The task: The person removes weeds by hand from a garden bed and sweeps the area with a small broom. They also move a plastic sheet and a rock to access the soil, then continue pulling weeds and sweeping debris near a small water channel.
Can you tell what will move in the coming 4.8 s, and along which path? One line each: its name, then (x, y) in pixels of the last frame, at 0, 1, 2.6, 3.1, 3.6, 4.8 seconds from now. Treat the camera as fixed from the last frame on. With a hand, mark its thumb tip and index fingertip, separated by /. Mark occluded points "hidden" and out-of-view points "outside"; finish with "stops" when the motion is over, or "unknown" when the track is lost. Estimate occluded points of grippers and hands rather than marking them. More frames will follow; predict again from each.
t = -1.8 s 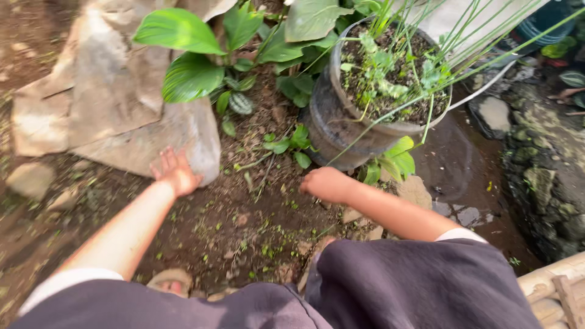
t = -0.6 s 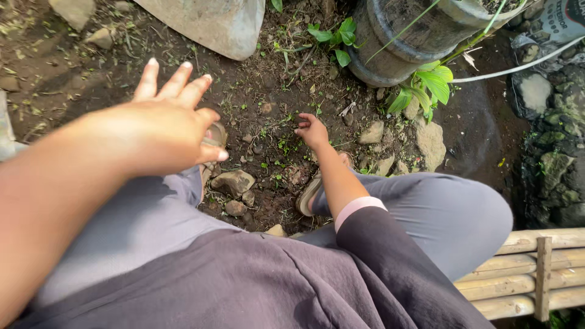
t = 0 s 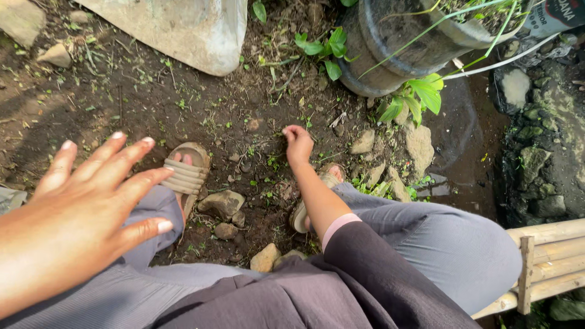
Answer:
small stick broom: hidden hidden hidden hidden outside (279, 93)
left hand: (165, 226)/(165, 166) (219, 188)/(225, 137) outside (117, 293)/(110, 286) outside (297, 225)/(342, 230)
right hand: (285, 132)/(286, 131) (283, 149)/(285, 149) (268, 157)/(268, 153) (253, 76)/(251, 70) (224, 70)/(221, 61) (297, 146)/(295, 104)

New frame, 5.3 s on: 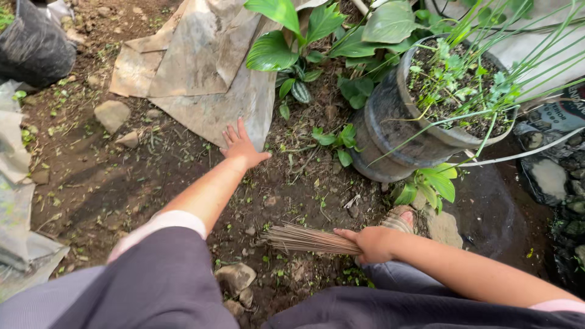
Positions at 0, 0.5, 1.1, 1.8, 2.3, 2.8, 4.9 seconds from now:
dirty beige plastic sheet: (206, 73) (184, 30) (207, 46) (202, 80) (226, 54) (197, 48) (186, 26)
small stick broom: (320, 241) (313, 212) (299, 219) (280, 220) (244, 232) stops
left hand: (267, 157)/(237, 122) outside/(80, 11) (130, 123)/(137, 118) (186, 163)/(178, 158) (158, 134)/(147, 125) (172, 116)/(165, 81) (154, 126)/(123, 87)
right hand: (361, 262)/(335, 229) (363, 245)/(338, 204) (338, 221)/(305, 204) (336, 218)/(306, 200) (235, 76)/(243, 69) (187, 84)/(186, 72) outside

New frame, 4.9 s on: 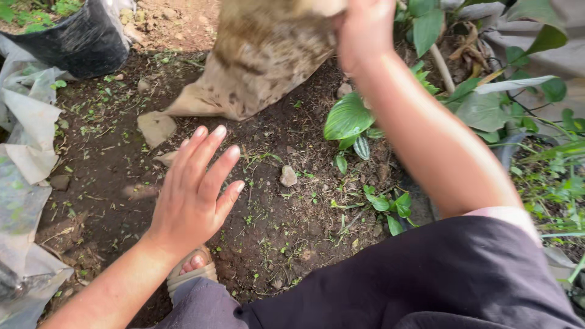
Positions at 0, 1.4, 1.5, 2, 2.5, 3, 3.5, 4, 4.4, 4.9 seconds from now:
dirty beige plastic sheet: (265, 55) (229, 85) (226, 81) (222, 65) (218, 43) (253, 101) (282, 135) (271, 108) (252, 107) (225, 120)
left hand: (239, 185)/(230, 148) (206, 186)/(194, 153) (205, 186)/(194, 156) (205, 176)/(183, 149) (215, 141)/(166, 105) (257, 142)/(240, 113) (275, 162)/(266, 154) (241, 132)/(240, 130) (201, 137)/(206, 141) (222, 197)/(201, 164)
right hand: outside (285, 78)/(278, 69) (290, 66)/(284, 53) unknown

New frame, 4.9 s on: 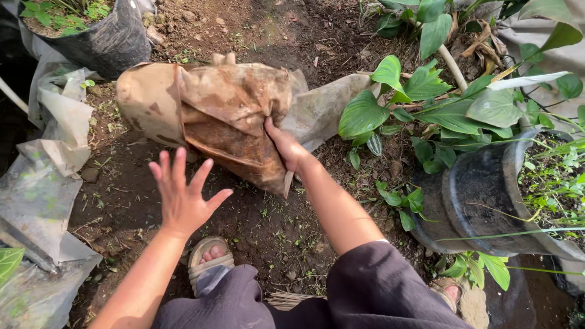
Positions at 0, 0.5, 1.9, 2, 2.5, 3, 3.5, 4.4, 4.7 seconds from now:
dirty beige plastic sheet: (233, 114) (271, 100) hidden hidden hidden hidden hidden hidden hidden
left hand: (230, 191)/(210, 159) (278, 141)/(279, 106) (157, 211)/(134, 187) (161, 209)/(137, 182) (108, 187)/(95, 176) (217, 328)/(226, 287) outside outside/(328, 318) outside
right hand: (269, 119)/(255, 130) (319, 138)/(330, 141) outside outside (548, 242)/(543, 206) (401, 266)/(396, 248) (361, 242)/(365, 236) (380, 233)/(378, 232) (368, 223)/(368, 217)

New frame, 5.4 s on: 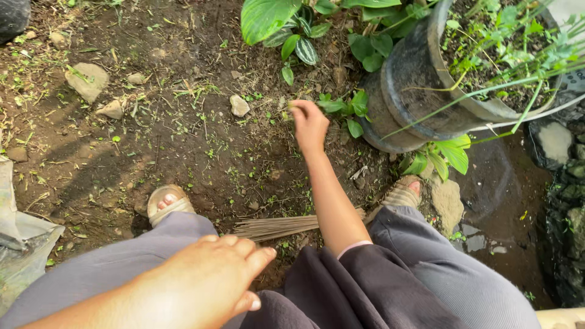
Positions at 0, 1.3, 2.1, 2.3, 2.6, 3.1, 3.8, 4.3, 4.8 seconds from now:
left hand: (255, 302)/(269, 250) (252, 269)/(265, 244) (243, 272)/(260, 245) (234, 273)/(252, 246) (228, 277)/(248, 249) (223, 273)/(242, 245) (245, 272)/(259, 251) (249, 273)/(264, 252) (245, 272)/(263, 248)
right hand: (296, 109)/(295, 104) (255, 104)/(253, 102) (285, 94)/(290, 93) (292, 97)/(294, 96) (290, 70)/(297, 60) (325, 85)/(324, 82) (309, 99)/(307, 96) (305, 110)/(300, 101) (299, 114)/(295, 104)

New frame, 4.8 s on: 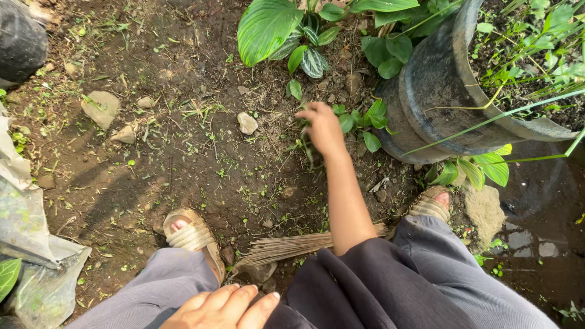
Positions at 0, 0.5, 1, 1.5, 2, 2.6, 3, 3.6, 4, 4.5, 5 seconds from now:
left hand: (249, 321)/(267, 293) (251, 313)/(264, 294) (257, 310)/(267, 297) (248, 321)/(266, 298) (252, 327)/(268, 296) (252, 326)/(267, 297) (243, 323)/(253, 296) (237, 326)/(245, 301) (232, 316)/(234, 301) (234, 318)/(241, 296) (237, 322)/(243, 299)
right hand: (306, 124)/(300, 115) (324, 100)/(324, 99) (273, 116)/(272, 116) (286, 135)/(288, 126) (273, 122)/(270, 121) (255, 118)/(249, 114) (253, 92)/(248, 82) (210, 119)/(203, 109) (219, 102)/(217, 98) (209, 113)/(206, 107) (202, 146)/(200, 138)

